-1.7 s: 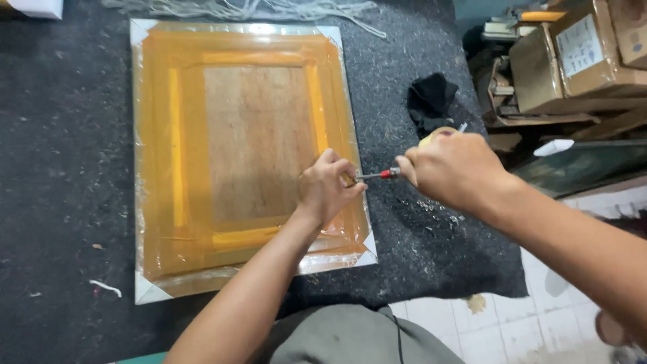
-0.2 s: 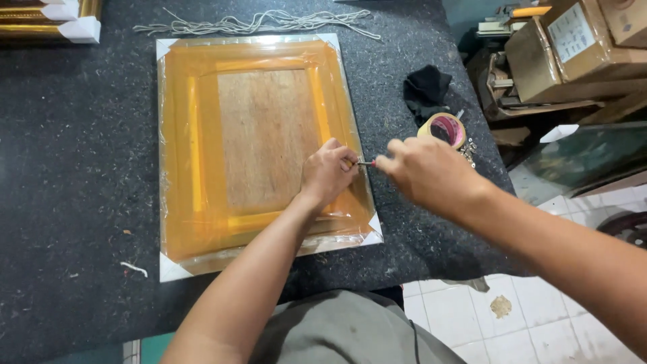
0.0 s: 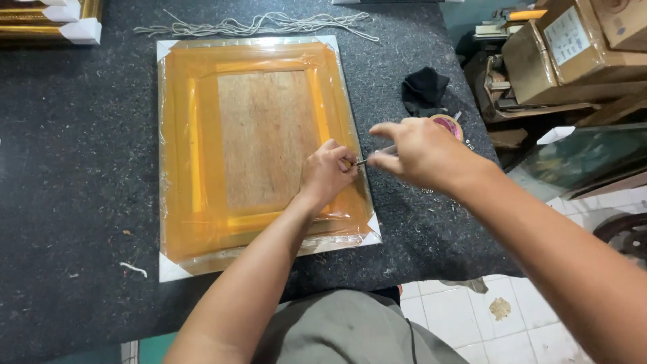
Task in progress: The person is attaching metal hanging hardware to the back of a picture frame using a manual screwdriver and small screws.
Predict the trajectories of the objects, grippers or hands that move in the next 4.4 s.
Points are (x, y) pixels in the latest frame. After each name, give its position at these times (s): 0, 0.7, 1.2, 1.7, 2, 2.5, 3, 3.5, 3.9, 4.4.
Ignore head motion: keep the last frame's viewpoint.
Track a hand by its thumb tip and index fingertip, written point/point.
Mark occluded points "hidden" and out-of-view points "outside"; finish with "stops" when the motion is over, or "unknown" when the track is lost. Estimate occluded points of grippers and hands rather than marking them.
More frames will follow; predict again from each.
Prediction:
screwdriver with clear handle and red collar: (371, 159) (372, 155) (372, 153) (375, 144) (368, 150) (377, 148) (370, 150) (365, 155) (372, 154) (391, 180)
right hand: (378, 157)/(375, 139) (376, 155)/(369, 163) (410, 136)/(398, 152) (414, 115)/(402, 132) (414, 119)/(394, 163) (436, 121)/(414, 125) (378, 143)/(384, 114) (392, 157)/(385, 171) (385, 150)/(382, 135) (398, 195)/(404, 185)

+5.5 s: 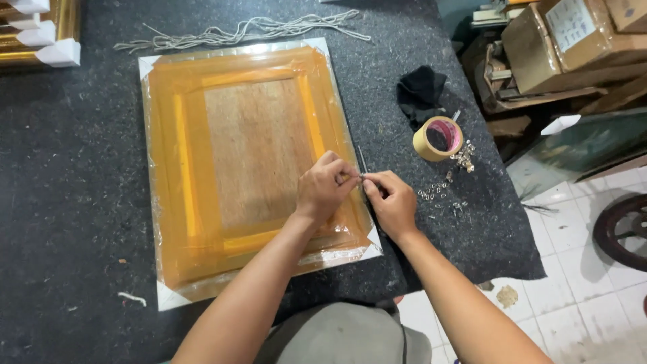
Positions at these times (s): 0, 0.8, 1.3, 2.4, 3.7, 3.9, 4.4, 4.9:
right hand: (365, 180)/(362, 177) (364, 181)/(362, 179) (363, 187)/(366, 183) (367, 184)/(365, 185) (368, 189)/(368, 185) (376, 184)/(372, 190) (422, 172)/(407, 162) (438, 175)/(427, 170)

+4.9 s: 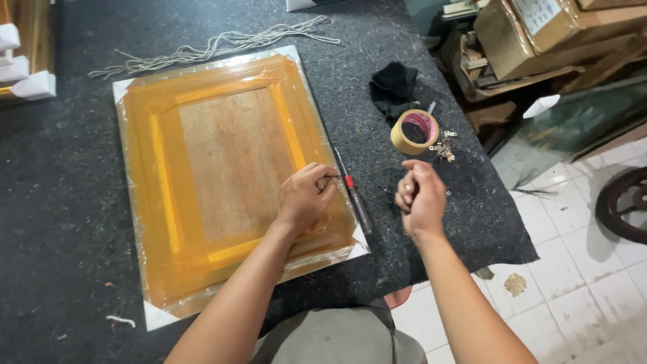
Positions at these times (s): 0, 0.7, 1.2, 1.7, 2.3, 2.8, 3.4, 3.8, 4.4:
screwdriver with clear handle and red collar: (350, 182) (350, 182) (350, 182) (350, 182) (350, 182) (350, 182) (349, 185) (367, 177) (362, 188)
small metal hanger: (337, 177) (333, 180) (331, 173) (334, 173) (337, 174) (336, 175) (323, 163) stops
small screw: hidden (447, 193) (384, 172) (344, 178) (340, 174) (338, 175) hidden hidden (326, 164)
left hand: (337, 181)/(337, 178) (332, 183)/(334, 180) (327, 176)/(330, 172) (332, 174)/(332, 170) (334, 177)/(333, 174) (333, 179)/(334, 176) (319, 168)/(319, 165) stops
right hand: (416, 167)/(404, 164) (449, 198)/(453, 193) (388, 173)/(388, 170) (345, 183)/(346, 175) (344, 180)/(345, 175) (340, 178)/(341, 173) (351, 220)/(365, 197) (380, 202)/(376, 195) (382, 204)/(373, 194)

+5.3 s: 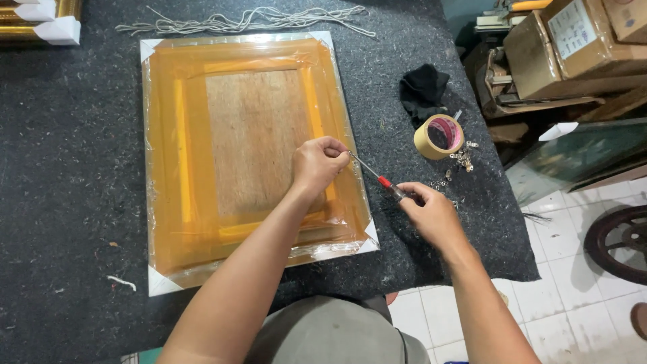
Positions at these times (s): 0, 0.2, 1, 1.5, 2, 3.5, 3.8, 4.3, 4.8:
screwdriver with clear handle and red collar: (384, 182) (385, 180) (368, 173) stops
right hand: (405, 203)/(398, 190) (403, 201)/(395, 192) (356, 163)/(354, 157) (355, 166)/(355, 163) (355, 168)/(356, 166) (357, 165)/(354, 163) (367, 153)/(367, 154) (415, 152)/(400, 154) (451, 205)/(457, 200)

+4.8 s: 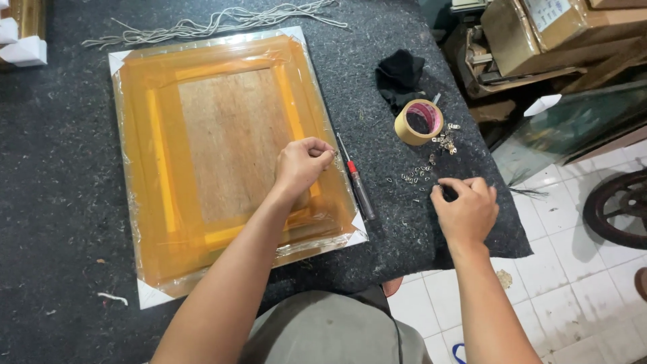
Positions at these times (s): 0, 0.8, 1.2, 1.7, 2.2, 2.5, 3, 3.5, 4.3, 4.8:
right hand: (439, 189)/(444, 184) (349, 154)/(347, 146) (347, 158)/(348, 151) (346, 158)/(347, 153) (347, 157)/(348, 146) (347, 156)/(349, 148) (345, 157)/(346, 151) (344, 163)/(346, 154) (344, 161)/(348, 157) (348, 152)/(346, 155)

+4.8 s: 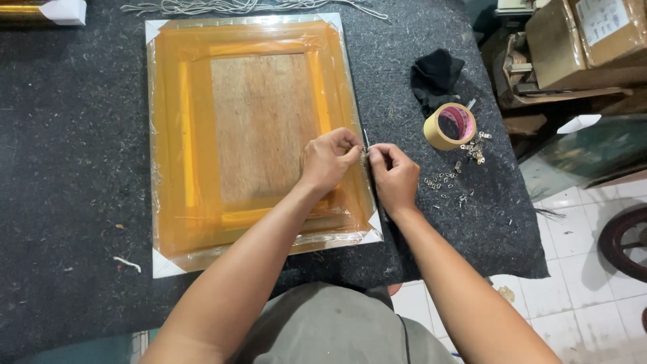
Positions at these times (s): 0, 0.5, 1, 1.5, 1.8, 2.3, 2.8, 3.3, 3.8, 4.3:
screwdriver with clear handle and red collar: (372, 162) (378, 180) (395, 176) (385, 177) (385, 178) (384, 176) (385, 162) (384, 150) (380, 156) (386, 145)
small metal hanger: (363, 150) (360, 144) (355, 145) (352, 142) (353, 144) (354, 144) (352, 145) (359, 150) (359, 161) (359, 154)
small screw: (366, 150) (362, 144) (357, 145) (354, 143) (355, 145) (356, 145) (354, 146) hidden hidden hidden
left hand: (361, 150)/(362, 146) (352, 144)/(358, 142) (350, 147)/(354, 142) (348, 146)/(350, 140) (348, 146)/(351, 141) stops
right hand: (373, 149)/(370, 151) (375, 202)/(384, 193) (397, 193)/(394, 171) (390, 194)/(388, 172) (392, 195)/(388, 172) (390, 194)/(387, 171) (405, 183)/(403, 162) (401, 156)/(397, 127) (395, 154)/(389, 130) (412, 148)/(402, 129)

